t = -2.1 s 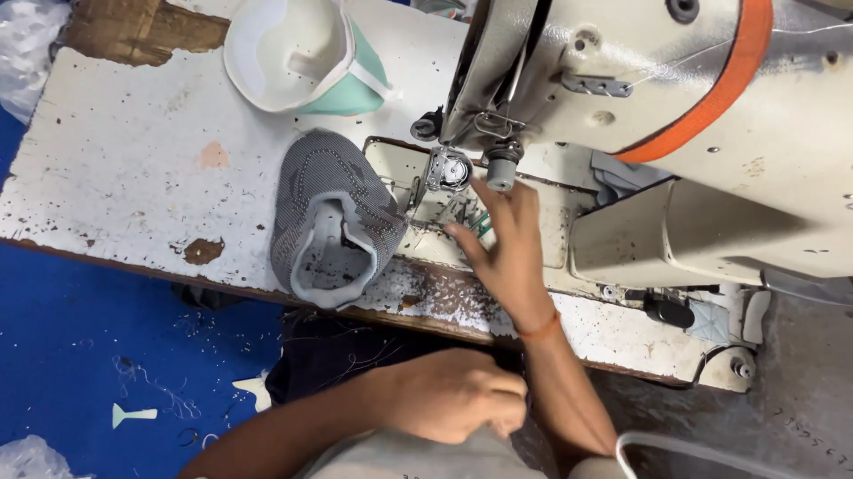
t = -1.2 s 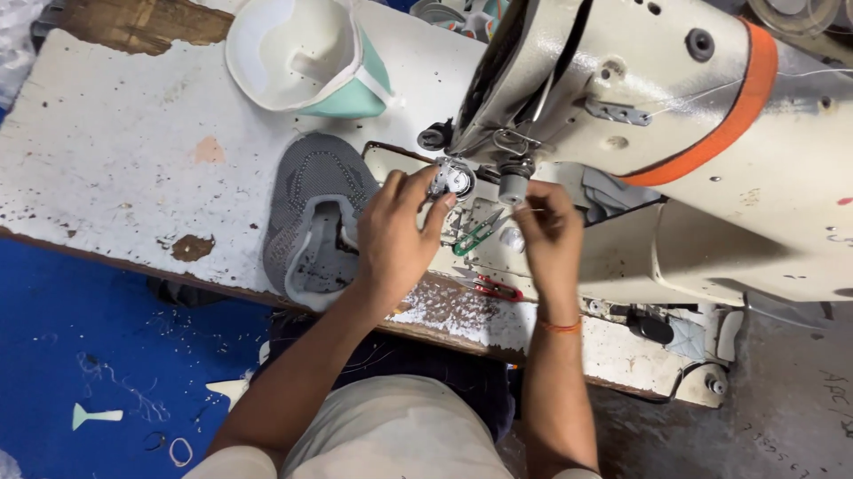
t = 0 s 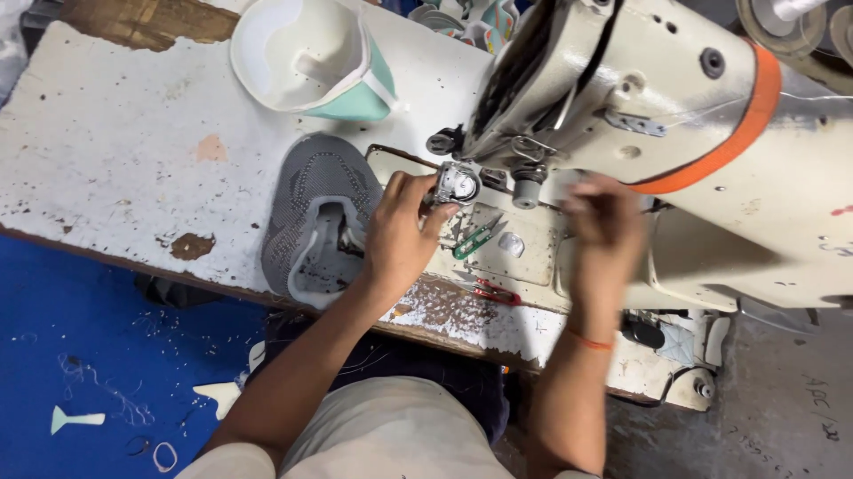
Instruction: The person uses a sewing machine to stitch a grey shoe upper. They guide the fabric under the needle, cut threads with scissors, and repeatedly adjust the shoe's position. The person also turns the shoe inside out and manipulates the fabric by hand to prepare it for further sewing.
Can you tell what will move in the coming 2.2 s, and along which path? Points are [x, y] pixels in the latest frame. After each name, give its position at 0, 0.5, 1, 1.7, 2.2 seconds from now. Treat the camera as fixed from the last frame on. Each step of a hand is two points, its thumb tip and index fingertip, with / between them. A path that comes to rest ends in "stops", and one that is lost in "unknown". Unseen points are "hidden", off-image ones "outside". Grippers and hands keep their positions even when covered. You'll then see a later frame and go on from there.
white sewing thread: [430, 217] [432, 229] [424, 228] [392, 209] [353, 260]
left hand: [451, 206]/[435, 190] [410, 253]/[412, 254] [413, 257]/[408, 252] [383, 210]/[377, 212] [339, 215]/[338, 212]
right hand: [577, 198]/[586, 190] [451, 205]/[456, 184] [447, 186]/[456, 184] [624, 309]/[624, 311] [514, 294]/[526, 266]

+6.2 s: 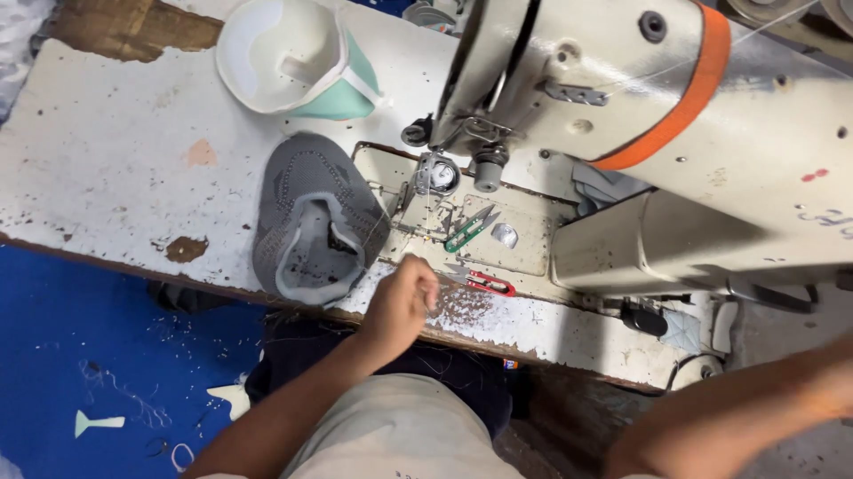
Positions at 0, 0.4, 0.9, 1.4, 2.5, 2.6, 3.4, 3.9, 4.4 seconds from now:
small silver bobbin cover: [504, 234] [504, 234] [504, 234] [503, 232] [508, 215] [499, 196] [457, 178] [448, 168] hidden
white sewing thread: [426, 233] [421, 219] [414, 224] [409, 178] [350, 209] [367, 216] stops
left hand: [422, 286]/[430, 285] [435, 281]/[431, 285] [395, 172]/[400, 144] [397, 193]/[395, 193] [293, 238]/[291, 231] [307, 260]/[307, 250] [432, 317]/[431, 310] [429, 294]/[430, 287] [429, 298]/[431, 287]
right hand: outside [446, 234]/[432, 220] [419, 270]/[409, 257] [511, 241]/[504, 222] [521, 199]/[510, 202] [517, 171]/[507, 174] [472, 158]/[472, 171] [469, 160]/[461, 159] [447, 144]/[431, 129]

